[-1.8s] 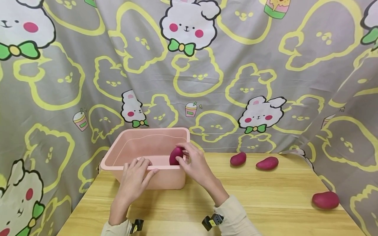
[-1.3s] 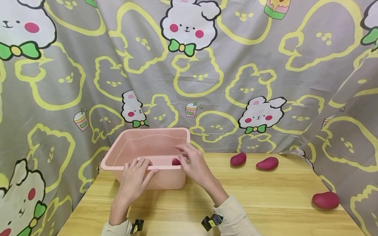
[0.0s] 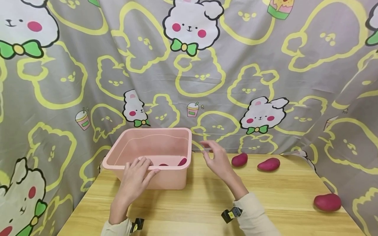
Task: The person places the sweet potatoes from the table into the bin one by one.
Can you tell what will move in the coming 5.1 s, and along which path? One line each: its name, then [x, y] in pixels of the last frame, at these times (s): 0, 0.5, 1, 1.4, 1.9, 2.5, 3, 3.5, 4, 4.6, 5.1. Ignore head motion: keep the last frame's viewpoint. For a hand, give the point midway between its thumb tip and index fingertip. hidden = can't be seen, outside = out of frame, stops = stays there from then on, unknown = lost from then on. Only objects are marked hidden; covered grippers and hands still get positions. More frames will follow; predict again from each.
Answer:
right hand: [202, 148] [215, 147] [225, 147] [232, 151] [237, 159] [237, 161] [237, 161] [234, 161] [234, 158] [236, 155] [238, 156]

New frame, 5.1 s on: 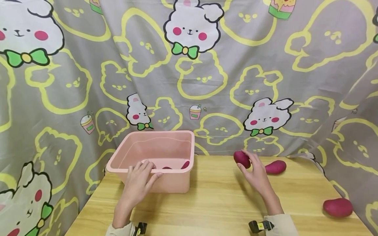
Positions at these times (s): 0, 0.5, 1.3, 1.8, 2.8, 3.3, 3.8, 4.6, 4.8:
purple sweet potato: [242, 159] [243, 162] [242, 164] [242, 164] [238, 157] [234, 156] [228, 155] [223, 155] [222, 155]
right hand: [241, 158] [242, 159] [244, 158] [245, 158] [237, 156] [234, 154] [229, 155] [224, 157] [223, 156]

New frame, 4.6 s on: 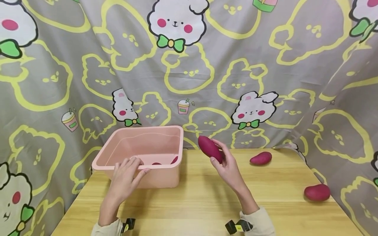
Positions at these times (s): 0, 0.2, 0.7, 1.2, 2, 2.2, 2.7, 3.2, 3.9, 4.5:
purple sweet potato: [210, 149] [209, 149] [202, 149] [193, 146] [180, 146] [177, 149] [170, 152] [169, 156] hidden hidden
right hand: [211, 150] [211, 150] [205, 151] [195, 146] [181, 146] [179, 148] [173, 148] [169, 151] [179, 154] [194, 160]

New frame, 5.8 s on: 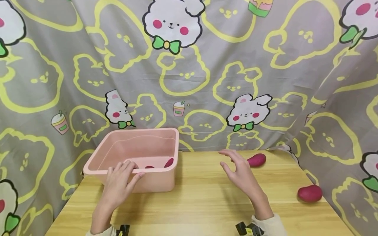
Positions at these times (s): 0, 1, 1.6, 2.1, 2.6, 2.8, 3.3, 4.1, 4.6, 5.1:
purple sweet potato: [309, 193] [309, 193] [309, 193] [309, 193] [309, 193] [309, 193] [307, 190] [304, 186] [301, 184] [298, 178]
right hand: [221, 159] [259, 154] [275, 157] [298, 162] [307, 174] [309, 176] [307, 183] unknown

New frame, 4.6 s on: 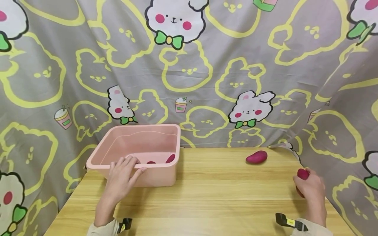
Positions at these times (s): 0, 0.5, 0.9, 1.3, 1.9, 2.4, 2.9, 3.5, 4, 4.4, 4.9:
purple sweet potato: [302, 182] [299, 176] [295, 171] [292, 167] [283, 163] [278, 161] [273, 160] [259, 158] [254, 156] [248, 154] [244, 155]
right hand: [305, 174] [304, 170] [299, 165] [294, 161] [284, 158] [279, 157] [273, 156] [261, 153] [256, 150] [253, 147] [250, 147]

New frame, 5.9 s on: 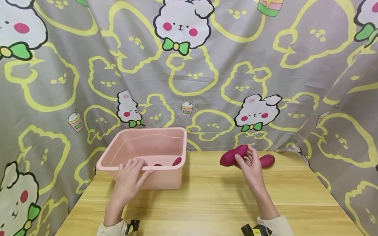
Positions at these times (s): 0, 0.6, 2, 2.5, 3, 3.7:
purple sweet potato: [234, 155] [226, 155] [187, 143] [181, 146] [176, 148] [174, 153]
right hand: [241, 152] [233, 154] [195, 141] [187, 142] [180, 144] [178, 148]

